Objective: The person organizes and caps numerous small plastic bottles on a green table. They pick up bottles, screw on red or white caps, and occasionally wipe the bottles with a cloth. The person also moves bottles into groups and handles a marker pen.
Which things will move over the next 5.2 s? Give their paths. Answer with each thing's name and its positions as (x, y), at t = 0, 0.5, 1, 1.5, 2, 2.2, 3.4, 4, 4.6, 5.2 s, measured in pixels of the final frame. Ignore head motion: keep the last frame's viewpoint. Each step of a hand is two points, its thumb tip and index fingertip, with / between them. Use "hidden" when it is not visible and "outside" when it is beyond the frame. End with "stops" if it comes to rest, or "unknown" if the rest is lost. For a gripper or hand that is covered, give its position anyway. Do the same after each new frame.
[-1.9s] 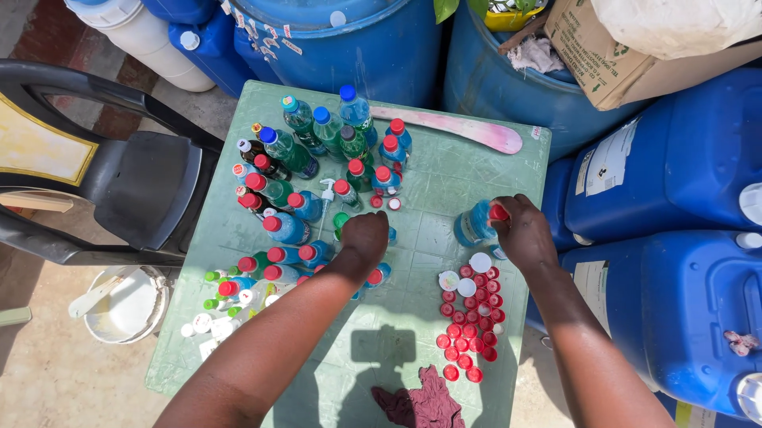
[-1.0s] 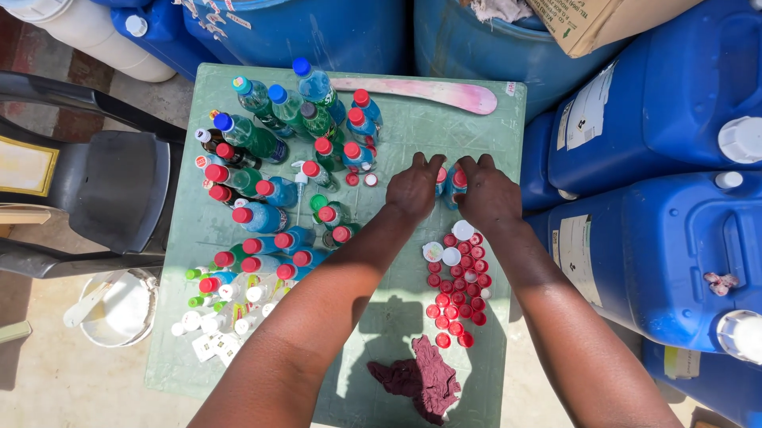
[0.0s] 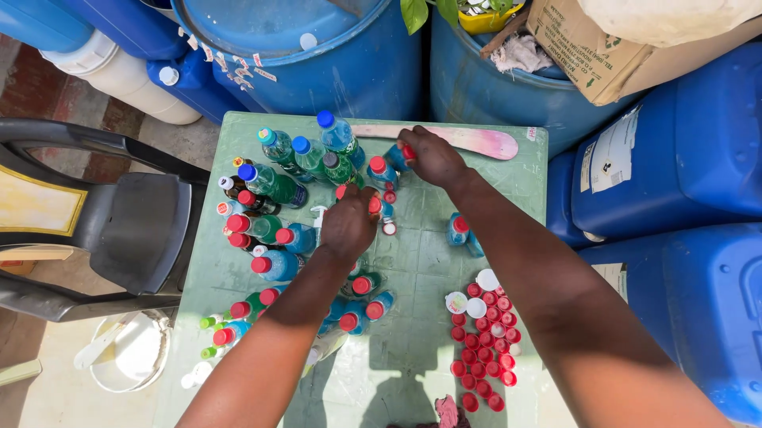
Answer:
maroon cloth: (443, 415) (443, 415) (443, 415) (443, 415) (443, 415) (443, 415) outside outside outside outside
small blue bottle with red cap: (399, 157) (507, 208) (510, 242) stops
small blue bottle with red cap: (381, 172) (381, 172) (381, 172) (373, 177) (451, 203) (445, 212) (452, 211) stops
small blue bottle with red cap: (381, 208) (454, 207) (447, 221) (437, 223) (429, 225) stops
small white cap: hidden hidden hidden hidden hidden hidden hidden hidden (421, 392) (425, 356)
left hand: (375, 218)/(376, 201) (442, 207)/(454, 198) (436, 213)/(449, 214) (414, 232)/(421, 226) (409, 253)/(416, 212) (412, 254)/(413, 209) outside outside (415, 390)/(414, 389) (425, 358)/(419, 358)
right hand: (408, 164)/(401, 146) (515, 213)/(512, 193) (516, 241)/(508, 208) (377, 189)/(371, 171) (460, 204)/(449, 191) (458, 222)/(445, 200) outside outside (450, 391)/(435, 377) (393, 327)/(382, 316)

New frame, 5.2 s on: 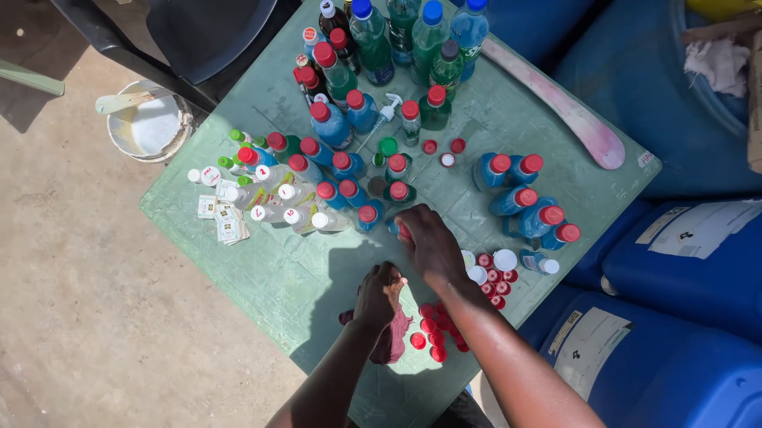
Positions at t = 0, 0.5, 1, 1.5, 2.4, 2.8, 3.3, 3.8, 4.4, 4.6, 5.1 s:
maroon cloth: (388, 335) (388, 335) (388, 335) (388, 335) (388, 335) (388, 335) (388, 335) (388, 335) (388, 335) (388, 335) (359, 340)
small blue bottle with red cap: (400, 227) (481, 207) (469, 192) stops
small blue bottle with red cap: (369, 216) (369, 216) (379, 227) (489, 226) stops
small blue bottle with red cap: (354, 194) (354, 194) (354, 194) (365, 206) (388, 231) (473, 247) (478, 242) stops
small blue bottle with red cap: (332, 195) (332, 195) (332, 195) (332, 195) (328, 199) (346, 211) (407, 216) (458, 219) stops
small green bottle with red cap: (399, 193) (399, 193) (399, 193) (399, 193) (399, 193) (399, 193) (399, 193) (413, 220) (431, 255) (443, 256) (447, 244)
small green bottle with red cap: (396, 168) (396, 168) (396, 168) (396, 168) (396, 168) (396, 168) (396, 168) (402, 174) (408, 182) (437, 203) (440, 214)
small white cap: (402, 281) (396, 283) (388, 287) (375, 292) stops
left hand: (403, 282)/(396, 278) (392, 259)/(358, 238) (389, 238)/(373, 219) (394, 228)/(390, 188) (323, 195)/(324, 188) (336, 221)/(347, 202) (454, 223)/(469, 214) (402, 201)/(421, 169) (406, 192)/(414, 188) (429, 212)/(438, 204) (424, 222)/(451, 192)
right hand: (401, 237)/(398, 222) (475, 215)/(493, 199) (403, 252)/(402, 219) (488, 234)/(490, 217) (392, 245)/(394, 229) (475, 255)/(478, 238) (476, 260)/(486, 227) (462, 250)/(473, 216) (424, 259)/(427, 247) (439, 261)/(443, 248) (372, 307)/(384, 291)

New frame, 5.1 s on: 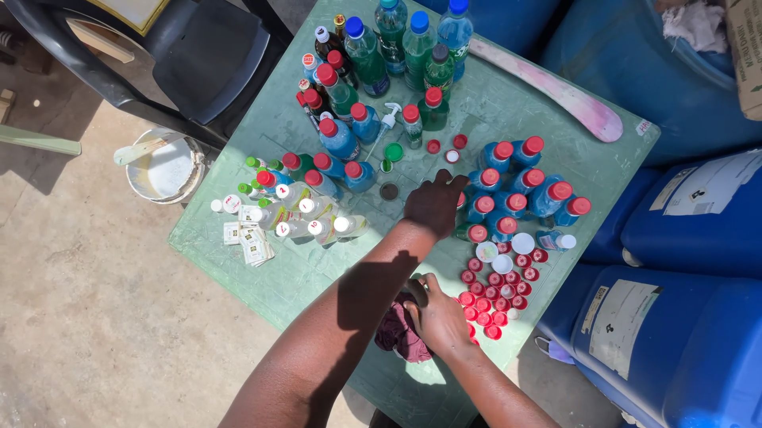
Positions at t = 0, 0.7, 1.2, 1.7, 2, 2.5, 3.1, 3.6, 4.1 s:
maroon cloth: (401, 332) (400, 317) (420, 170) (365, 372) (404, 231) (394, 288) (399, 334) (426, 351) (426, 351)
clear bottle with white cap: (350, 226) (350, 226) (350, 226) (350, 226) (350, 226) (350, 226) (350, 226) (364, 236) (464, 256)
clear bottle with white cap: (321, 229) (321, 229) (321, 229) (321, 229) (321, 229) (321, 229) (321, 229) (316, 209) (423, 251)
left hand: (444, 213)/(466, 181) (385, 291)/(387, 282) (325, 344)/(319, 352) (326, 344)/(328, 348) (327, 340)/(323, 353) (298, 332)/(316, 337) (315, 304)/(279, 293) (332, 243)/(328, 218) (416, 256)/(422, 239)
right hand: (407, 301)/(417, 285) (420, 312)/(423, 298) (411, 190)/(414, 164) (376, 366)/(374, 359) (408, 265)/(393, 227) (405, 324)/(383, 296) (414, 353)/(400, 333) (370, 248)/(370, 234) (460, 263)/(475, 251)

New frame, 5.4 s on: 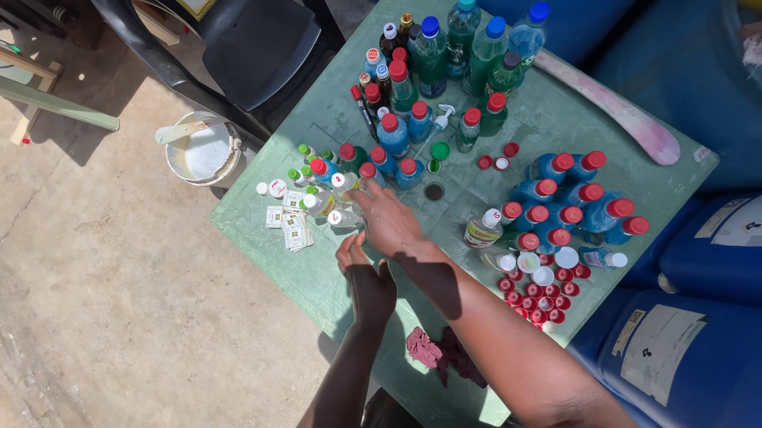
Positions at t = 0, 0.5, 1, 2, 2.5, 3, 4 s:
clear bottle with white cap: (343, 219) (353, 225) (472, 261) (466, 265) stops
clear bottle with white cap: hidden (457, 282) (497, 280) (501, 262) (496, 274) stops
clear bottle with white cap: (344, 185) (344, 185) (344, 185) (344, 185) (344, 185) (345, 191) (482, 290)
left hand: (385, 260)/(367, 231) (354, 229)/(358, 211) (472, 271)/(488, 249) (494, 240)/(505, 224) (444, 204)/(441, 173) (343, 199)/(343, 183) (333, 207)/(312, 196)
right hand: (369, 218)/(351, 197) (460, 294)/(464, 275) (490, 291)/(510, 276) (497, 263)/(507, 251) (502, 267)/(522, 242) (415, 318)/(407, 305) (474, 308)/(501, 296)

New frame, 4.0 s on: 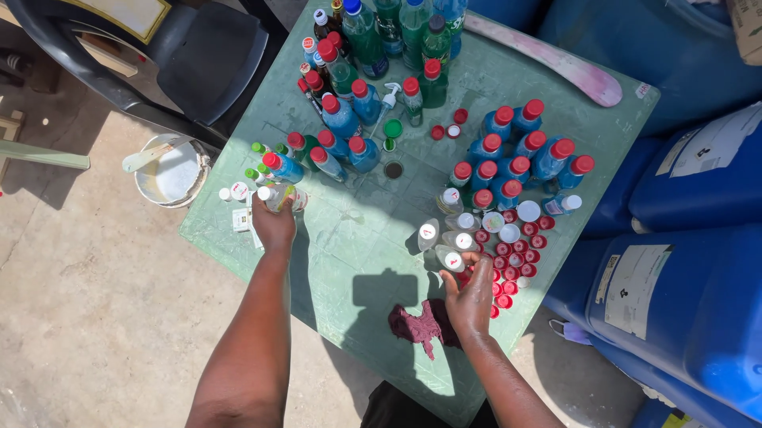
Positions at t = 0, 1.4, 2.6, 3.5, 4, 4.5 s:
maroon cloth: (423, 325) (361, 318) (322, 223) (351, 250) (354, 272) (344, 280)
small blue bottle with red cap: (362, 152) (362, 152) (362, 152) (362, 152) (362, 152) (351, 167)
clear bottle with white cap: (276, 196) (424, 267) stops
left hand: (293, 198)/(270, 190) (318, 269)/(320, 242) (256, 301)/(250, 287) (271, 279)/(238, 266) (319, 170)/(315, 140) (319, 172)/(316, 156)
right hand: (442, 275)/(465, 259) (379, 345)/(372, 348) (317, 262)/(322, 229) (356, 253)/(362, 242) (332, 285)/(341, 276) (343, 159)/(345, 151)

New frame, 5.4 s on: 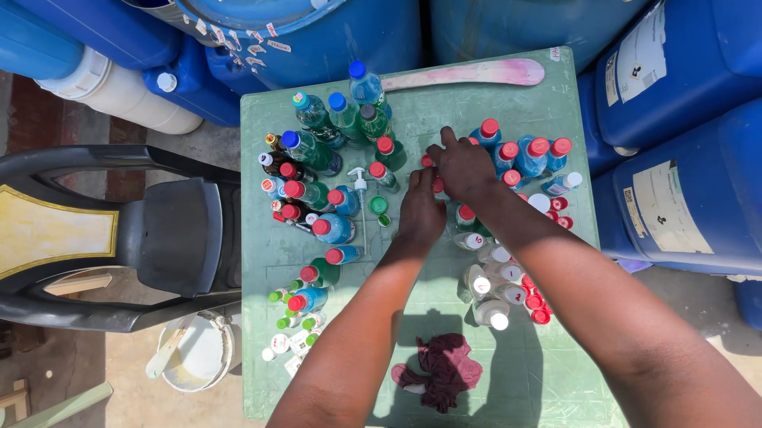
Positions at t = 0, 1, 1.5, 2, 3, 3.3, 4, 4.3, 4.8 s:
maroon cloth: (441, 370) (441, 370) (441, 370) (437, 382) (430, 406) (426, 413) (442, 402) (439, 399) (436, 390)
small blue bottle with red cap: (430, 162) (444, 168) stops
small blue bottle with red cap: (342, 254) (353, 250) (445, 209) (438, 214) stops
wide blue bottle with red cap: (332, 228) (426, 265) (463, 372) (466, 395) (421, 365) (419, 371) (438, 361) (443, 352) (464, 372)
left hand: (440, 200)/(437, 173) (353, 260)/(356, 249) (442, 221)/(448, 208) (465, 423)/(469, 344) (422, 374)/(413, 362) (419, 381)/(413, 361) (444, 363)/(435, 345) (449, 359)/(447, 343) (464, 387)/(465, 359)
right hand: (445, 172)/(435, 158) (428, 284)/(436, 270) (472, 396)/(470, 379) (462, 422)/(463, 403) (425, 387)/(435, 391) (415, 410)/(425, 375) (443, 371)/(460, 371) (455, 371)/(468, 371) (482, 399)/(489, 380)

